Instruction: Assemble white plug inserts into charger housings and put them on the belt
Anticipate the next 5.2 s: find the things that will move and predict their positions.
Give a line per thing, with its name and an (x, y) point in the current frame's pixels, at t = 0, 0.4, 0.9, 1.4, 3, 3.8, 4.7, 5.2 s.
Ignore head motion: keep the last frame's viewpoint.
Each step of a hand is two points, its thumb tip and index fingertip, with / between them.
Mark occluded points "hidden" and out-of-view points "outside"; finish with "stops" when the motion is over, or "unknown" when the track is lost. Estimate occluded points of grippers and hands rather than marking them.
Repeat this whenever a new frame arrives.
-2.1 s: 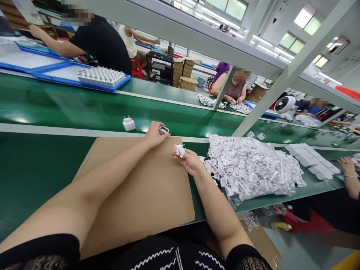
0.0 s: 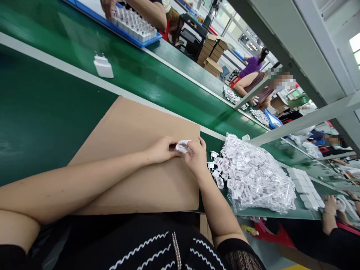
white charger housing: (180, 148) (207, 158) (200, 132) (196, 118) hidden (182, 92) stops
white plug insert: (183, 146) (197, 152) (189, 123) (184, 105) hidden (57, 30) stops
white charger housing: (246, 138) (246, 138) (246, 138) (246, 138) (246, 138) (246, 138) (205, 116) (203, 150)
white plug insert: hidden hidden hidden hidden (204, 158) (211, 154) (206, 154) (225, 150)
right hand: (188, 153)/(180, 146) (185, 150)/(182, 142) (210, 158)/(211, 153) (212, 157)/(213, 152) (185, 155)/(186, 146) (191, 144)/(192, 142) (189, 148)/(190, 145) (203, 142)/(202, 139)

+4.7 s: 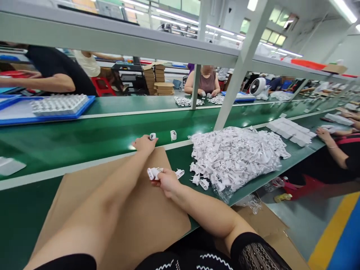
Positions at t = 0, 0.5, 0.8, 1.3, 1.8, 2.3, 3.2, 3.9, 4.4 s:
white charger housing: (152, 137) (137, 176) (119, 192) (103, 198) hidden hidden outside stops
white plug insert: (153, 174) (150, 164) (117, 191) (99, 197) hidden hidden outside stops
white charger housing: (173, 135) (173, 135) (173, 135) (173, 135) (173, 135) (173, 135) (160, 175) (168, 171) (170, 170)
white plug insert: hidden hidden hidden hidden hidden (170, 162) (157, 164) (142, 175) (139, 179)
left hand: (159, 138)/(152, 139) (147, 177)/(146, 172) (149, 186)/(147, 181) (148, 186)/(147, 181) unknown
right hand: (152, 174)/(153, 171) (153, 162)/(154, 159) (152, 179)/(147, 178) (153, 180)/(146, 180) (164, 173)/(170, 160) (173, 165)/(169, 159) (155, 163)/(158, 158) (149, 173)/(147, 163) (155, 176)/(148, 175)

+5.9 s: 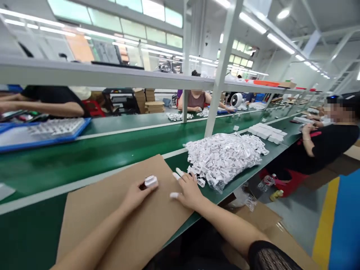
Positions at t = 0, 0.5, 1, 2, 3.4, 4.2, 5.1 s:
white charger housing: (151, 182) (131, 177) (73, 162) (73, 162) (73, 162) (73, 162) hidden
white plug insert: (151, 179) hidden hidden (68, 159) (68, 159) (68, 159) hidden
right hand: (170, 191)/(173, 173) (182, 195)/(189, 181) (182, 193)/(187, 179) (149, 186)/(152, 181) (145, 172)/(147, 170) (150, 180)/(148, 174) (150, 180)/(149, 176)

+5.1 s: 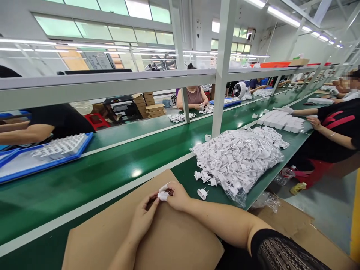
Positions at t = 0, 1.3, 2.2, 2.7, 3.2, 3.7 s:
white charger housing: (208, 138) (208, 138) (208, 138) (182, 150) (173, 157) (155, 212)
white plug insert: (163, 195) (162, 197) (163, 198) (163, 200) (164, 201) (162, 187)
left hand: (159, 198)/(159, 193) (159, 199)/(160, 197) (154, 194)/(151, 189) (184, 153)/(174, 148) (173, 161)/(170, 155) (164, 216)/(159, 192)
right hand: (159, 198)/(158, 193) (161, 200)/(157, 195) (162, 202)/(160, 199) (165, 204)/(163, 201) (166, 201)/(162, 198) (161, 185)/(162, 180)

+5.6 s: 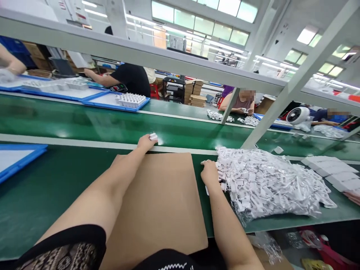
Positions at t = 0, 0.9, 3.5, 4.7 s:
white charger housing: (154, 139) (139, 140) (139, 140) hidden
white plug insert: (154, 136) (137, 136) (137, 136) hidden
right hand: (208, 169)/(201, 165) (223, 171)/(224, 167) (219, 164)/(220, 159) (200, 164)/(196, 158)

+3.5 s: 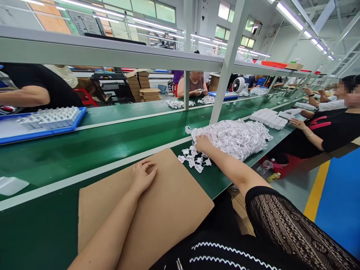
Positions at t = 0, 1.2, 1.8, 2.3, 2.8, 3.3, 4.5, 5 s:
white charger housing: (188, 130) (188, 130) (188, 130) (163, 139) (155, 169) (154, 175) (128, 148) (119, 152)
white plug insert: hidden (177, 150) (165, 175) (169, 171) (168, 155) (151, 173) (126, 146) (116, 148)
white charger housing: hidden (198, 126) (198, 126) (198, 126) (198, 126) (198, 126) (198, 126) (155, 138)
white plug insert: hidden hidden hidden hidden hidden hidden (180, 157) (166, 155)
left hand: (155, 167)/(154, 164) (155, 167)/(154, 164) (143, 161)/(141, 158) (162, 142)/(164, 138) (160, 170)/(157, 169) (164, 176)/(159, 177) (133, 150)/(126, 150) (160, 139)/(154, 139)
right hand: (197, 144)/(197, 139) (183, 151)/(176, 148) (162, 181)/(155, 177) (165, 179)/(159, 176) (164, 159)/(162, 157) (164, 170)/(158, 171) (185, 158)/(182, 157) (169, 157)/(171, 154)

